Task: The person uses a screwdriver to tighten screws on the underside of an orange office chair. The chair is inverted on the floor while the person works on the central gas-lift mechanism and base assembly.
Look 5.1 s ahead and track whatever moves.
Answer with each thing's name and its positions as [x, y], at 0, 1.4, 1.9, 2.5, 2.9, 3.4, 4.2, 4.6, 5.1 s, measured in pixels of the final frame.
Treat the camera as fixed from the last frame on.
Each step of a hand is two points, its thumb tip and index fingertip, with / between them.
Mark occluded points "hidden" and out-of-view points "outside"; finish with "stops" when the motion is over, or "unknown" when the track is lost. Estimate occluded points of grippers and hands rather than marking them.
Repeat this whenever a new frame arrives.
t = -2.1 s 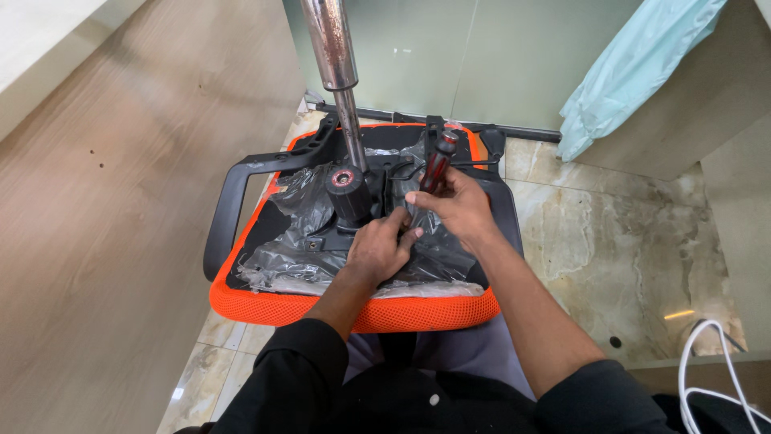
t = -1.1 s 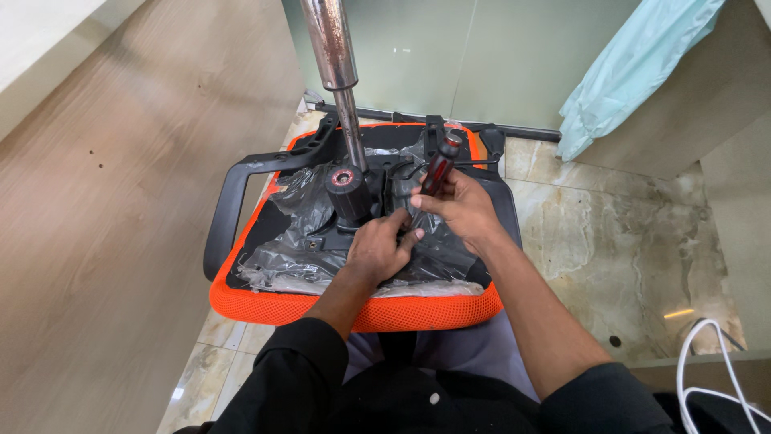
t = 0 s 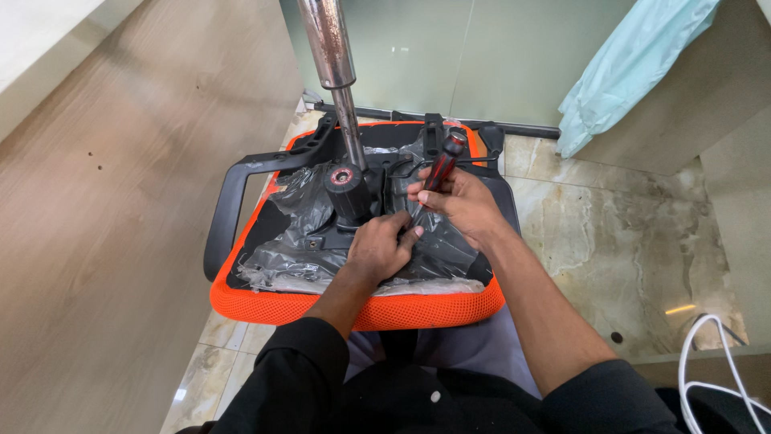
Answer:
right hand: [417, 192]/[420, 178] [410, 196]/[411, 189] [412, 196]/[422, 190] [419, 192]/[431, 189] [415, 193]/[425, 194] [414, 189]/[435, 194] [427, 191]/[427, 178] stops

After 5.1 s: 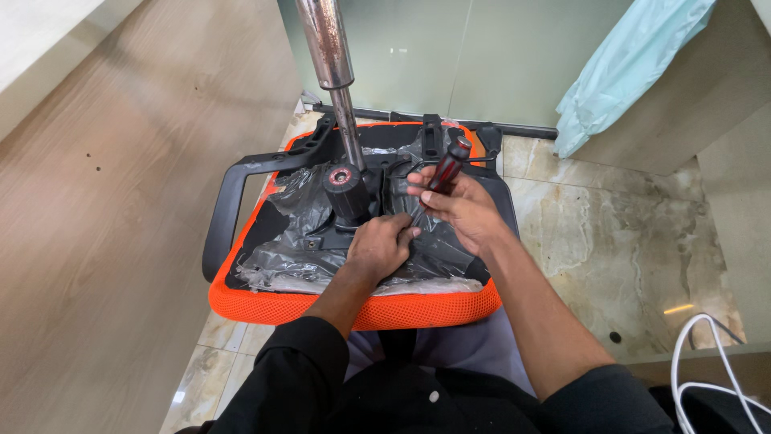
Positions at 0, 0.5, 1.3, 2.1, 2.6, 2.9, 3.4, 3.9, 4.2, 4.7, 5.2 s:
right hand: [425, 194]/[423, 176] [418, 197]/[421, 180] [417, 190]/[433, 190] [428, 191]/[428, 172] [426, 190]/[430, 175] [418, 188]/[428, 192] [412, 190]/[431, 206] [413, 189]/[423, 194] [421, 188]/[424, 171] [424, 190]/[425, 166] [411, 190]/[416, 181]

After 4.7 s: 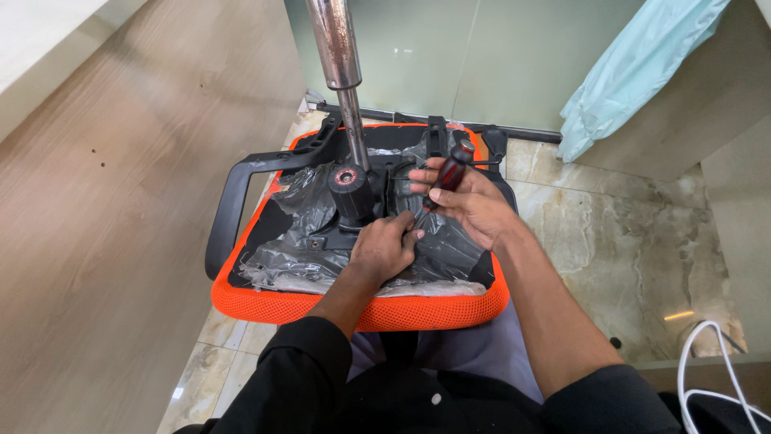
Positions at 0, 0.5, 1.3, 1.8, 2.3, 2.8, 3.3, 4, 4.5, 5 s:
right hand: [430, 192]/[431, 168] [417, 191]/[421, 182] [418, 191]/[427, 182] [429, 190]/[435, 157] [426, 199]/[427, 174] [425, 201]/[421, 181] [416, 199]/[421, 183] [416, 199]/[425, 196] [420, 193]/[427, 179] [423, 194]/[425, 174]

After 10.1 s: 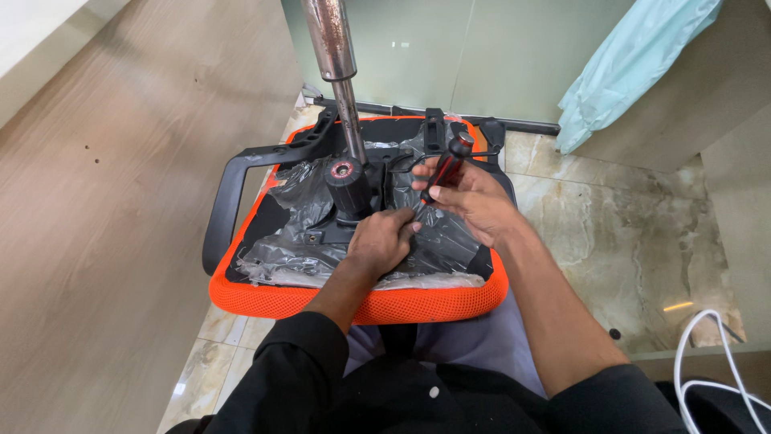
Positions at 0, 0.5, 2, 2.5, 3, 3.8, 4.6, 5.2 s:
red and black screwdriver: [445, 170] [442, 167] [443, 170] [448, 171] [440, 167] [451, 174] [460, 154] [475, 166]
left hand: [419, 223]/[412, 220] [418, 224]/[408, 220] [419, 229]/[408, 220] [420, 228]/[410, 222] [419, 226]/[410, 218] [420, 226]/[411, 219] [415, 213]/[398, 174] [417, 219]/[405, 182]
right hand: [428, 191]/[429, 170] [431, 189]/[431, 163] [427, 191]/[424, 166] [428, 188]/[432, 165] [428, 188]/[432, 164] [419, 188]/[430, 189] [445, 165]/[461, 159] [464, 174]/[478, 168]

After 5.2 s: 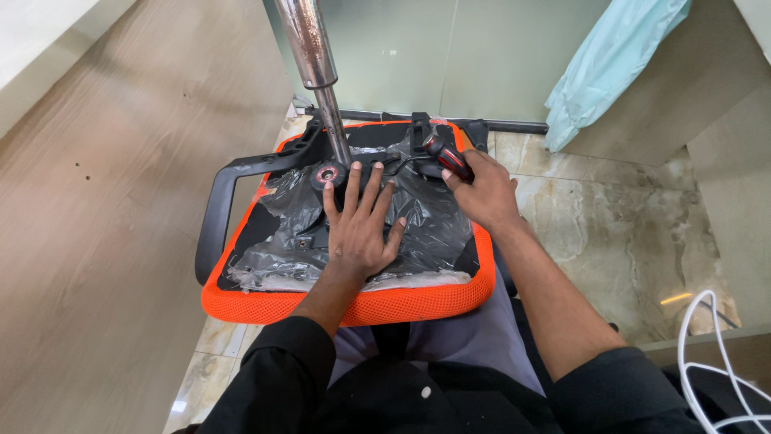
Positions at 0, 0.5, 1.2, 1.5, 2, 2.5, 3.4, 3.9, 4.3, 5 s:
red and black screwdriver: [455, 165] [453, 160] [432, 172] [436, 174] [422, 169] [426, 172] [422, 170] [423, 171] [423, 172] [430, 168]
left hand: [401, 219]/[388, 184] [397, 224]/[399, 199] [402, 231]/[399, 221] [401, 229]/[399, 220] [400, 233]/[397, 218] [403, 229]/[396, 220] [405, 224]/[399, 218] [405, 226]/[395, 224] [402, 229]/[396, 223] [407, 226]/[403, 215]
right hand: [445, 174]/[459, 168] [441, 169]/[455, 171] [396, 178]/[423, 182] [397, 180]/[427, 180] [402, 191]/[408, 168] [407, 182]/[414, 155] [406, 178]/[411, 152] [406, 186]/[409, 166] [398, 181]/[411, 186] [404, 169]/[419, 189]

